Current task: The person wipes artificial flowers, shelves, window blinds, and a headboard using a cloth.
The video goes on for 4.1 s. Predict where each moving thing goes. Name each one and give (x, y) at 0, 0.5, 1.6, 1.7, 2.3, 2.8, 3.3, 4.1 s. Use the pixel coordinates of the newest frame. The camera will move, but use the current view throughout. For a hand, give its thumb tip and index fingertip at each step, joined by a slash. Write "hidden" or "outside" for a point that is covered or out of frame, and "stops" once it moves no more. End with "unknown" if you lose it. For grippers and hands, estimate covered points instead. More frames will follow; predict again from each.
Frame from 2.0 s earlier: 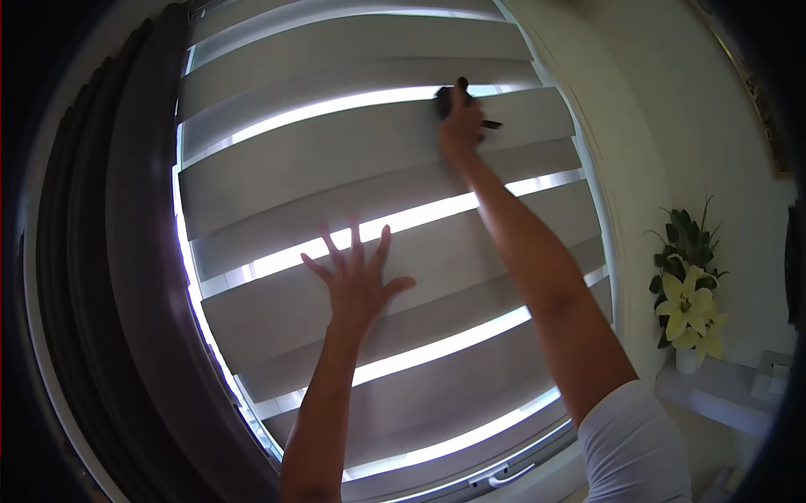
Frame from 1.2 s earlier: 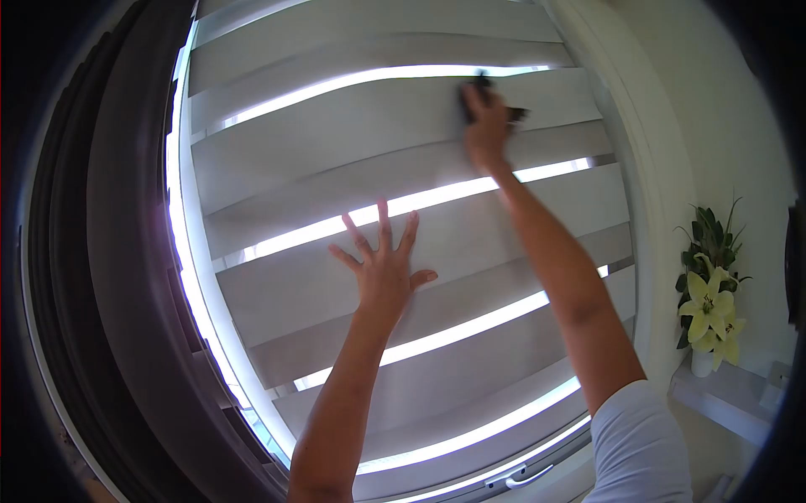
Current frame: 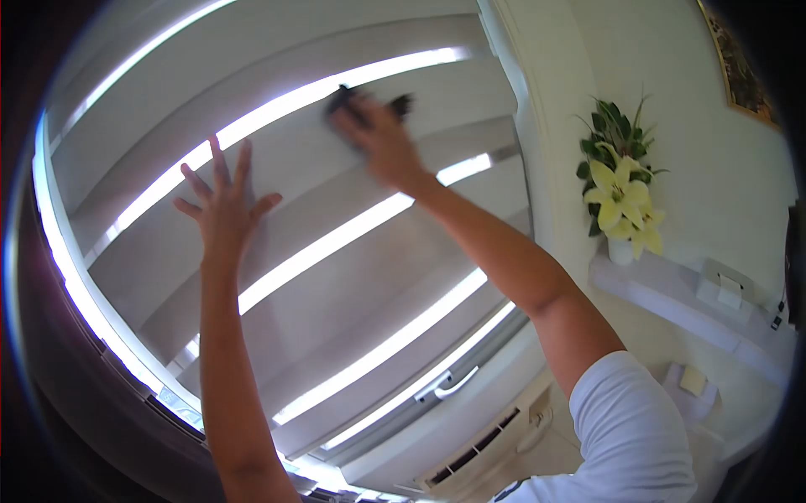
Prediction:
dark brown cleaning cloth: (356, 114) (489, 267) (532, 489) (528, 490) (529, 484) (531, 481) (533, 451) (540, 373)
left hand: (271, 200)/(248, 144) (347, 306)/(307, 273) (525, 477)/(530, 483) (521, 478)/(526, 483) (523, 473)/(527, 478) (524, 468)/(528, 473) (518, 443)/(524, 446) (491, 452)/(486, 453)
right hand: (376, 139)/(346, 111) (502, 274)/(480, 245) (534, 412)/(535, 412) (534, 414)/(535, 412) (534, 412)/(532, 415) (538, 410)/(534, 414) (535, 449)/(531, 438) (535, 383)/(532, 377)

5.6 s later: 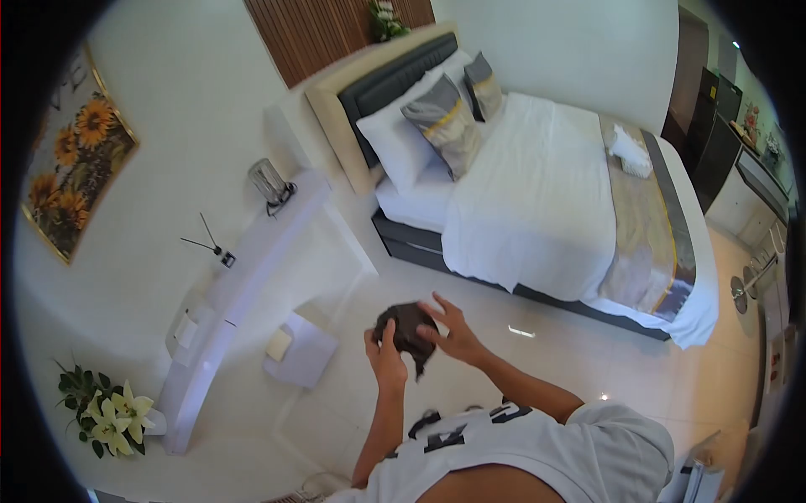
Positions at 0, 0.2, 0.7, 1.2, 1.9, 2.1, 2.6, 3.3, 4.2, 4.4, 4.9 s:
dark brown cleaning cloth: (408, 331) (427, 313) (476, 269) (638, 326) (728, 324) (740, 319) (694, 247) (522, 150) (496, 137) (483, 123) (475, 122)
left hand: (390, 323)/(389, 323) (424, 300)/(422, 304) (475, 256)/(476, 256) (622, 287)/(619, 291) (727, 281)/(724, 284) (738, 273)/(735, 276) (652, 203)/(650, 205) (434, 84)/(435, 87) (378, 39)/(377, 39) (382, 36)/(382, 40) (383, 36)/(384, 39)
right hand: (421, 338)/(421, 304) (443, 300)/(444, 289) (491, 256)/(489, 253) (658, 317)/(653, 313) (743, 324)/(736, 318) (752, 318)/(745, 312) (704, 236)/(696, 232) (532, 133)/(523, 134) (511, 126)/(508, 127) (495, 112)/(499, 111) (484, 112)/(492, 112)

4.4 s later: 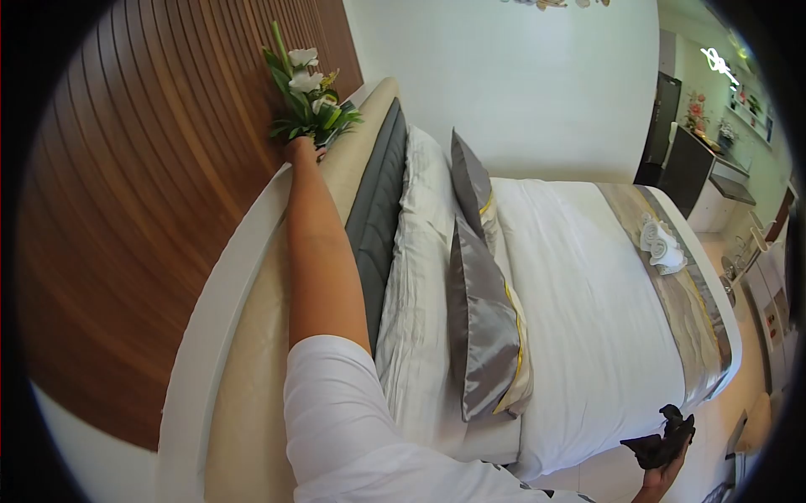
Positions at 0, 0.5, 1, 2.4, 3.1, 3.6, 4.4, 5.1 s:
dark brown cleaning cloth: (661, 440) (652, 446) (646, 440) (619, 326) (585, 461) outside hidden hidden
artificial white rose arrangement: (311, 104) (314, 105) (313, 104) (365, 56) (582, 410) hidden hidden hidden
left hand: (304, 139)/(303, 145) (306, 138)/(308, 142) (305, 137)/(307, 139) (365, 109)/(373, 104) (542, 489)/(537, 467) unknown
right hand: (690, 433)/(686, 415) (681, 443)/(681, 425) (675, 437)/(671, 420) (649, 321)/(630, 304) (629, 422)/(612, 392) outside unknown

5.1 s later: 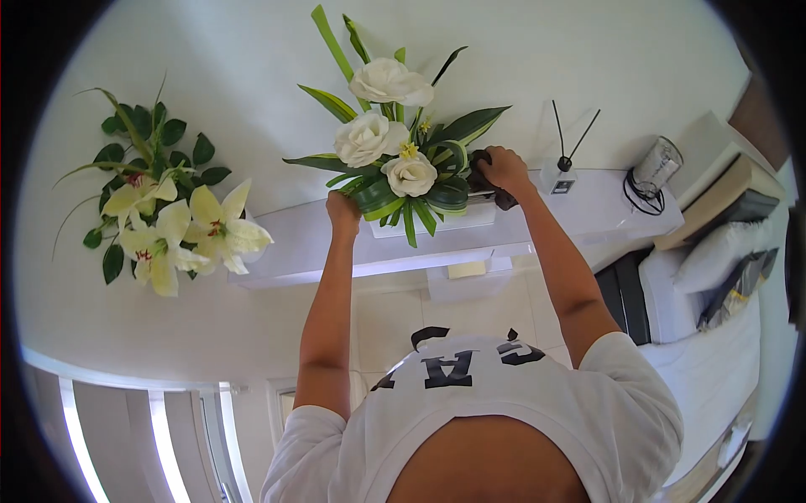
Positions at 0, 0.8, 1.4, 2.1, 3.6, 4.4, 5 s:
dark brown cleaning cloth: (490, 180) (527, 175) (389, 234) (357, 247) (395, 249) (385, 228) (391, 224)
left hand: (355, 189)/(354, 185) (357, 193)/(361, 195) (357, 210)/(353, 191) (320, 191)/(333, 187) (344, 154)/(342, 148) (357, 181)/(348, 160) (356, 192)/(350, 182)
right hand: (481, 162)/(488, 159) (551, 150)/(544, 142) (403, 235)/(392, 198) (367, 234)/(363, 200) (399, 230)/(398, 199) (376, 191)/(372, 164) (375, 195)/(370, 176)

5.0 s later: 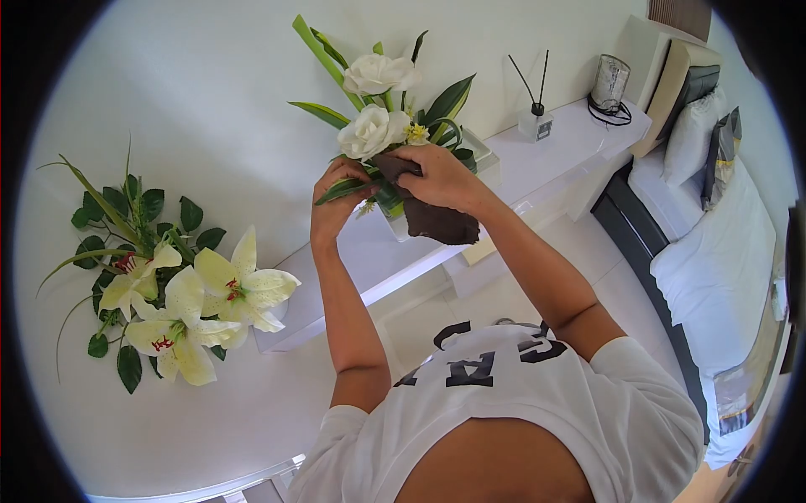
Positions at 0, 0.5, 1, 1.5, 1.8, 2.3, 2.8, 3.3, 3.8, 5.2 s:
dark brown cleaning cloth: (428, 205) (400, 230) (388, 241) (491, 178) (473, 185) (528, 134) (484, 106) (478, 106) (491, 104) (336, 210)
left hand: (376, 191)/(367, 183) (373, 177)/(358, 161) (356, 184)/(346, 166) (451, 184)/(453, 162) (446, 166)/(447, 149) (462, 101)/(458, 92) (439, 59)/(438, 84) (439, 57)/(443, 94) (438, 57)/(444, 94) (294, 148)/(306, 154)
right hand: (403, 181)/(388, 168) (375, 200)/(369, 186) (381, 228)/(354, 189) (503, 160)/(495, 148) (462, 172)/(466, 151) (532, 114)/(534, 104) (482, 117)/(459, 100) (483, 125)/(461, 117) (496, 114)/(469, 95) (332, 186)/(327, 158)

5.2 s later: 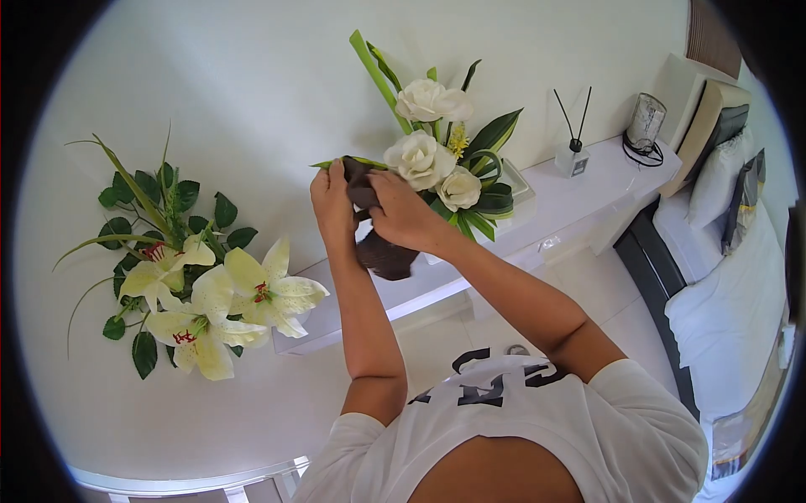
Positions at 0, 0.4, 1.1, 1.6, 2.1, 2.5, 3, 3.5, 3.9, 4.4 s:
dark brown cleaning cloth: (377, 230) (397, 234) (375, 231) (574, 170) (494, 149) (478, 160) (500, 109) (551, 125) (523, 147) (528, 159)
left hand: (339, 162)/(350, 169) (340, 159)/(359, 161) (319, 142)/(359, 145) (452, 71)/(442, 61) (479, 82)/(475, 76) (495, 81)/(478, 77) (508, 68)/(489, 69) (534, 177)/(517, 167) (523, 168)/(496, 150) (528, 179)/(509, 156)
right hand: (376, 207)/(373, 178) (383, 208)/(387, 187) (363, 198)/(358, 148) (605, 135)/(569, 130) (490, 103)/(481, 103) (459, 120)/(468, 117) (495, 69)/(498, 66) (549, 109)/(539, 92) (502, 161)/(480, 160) (519, 176)/(498, 168)

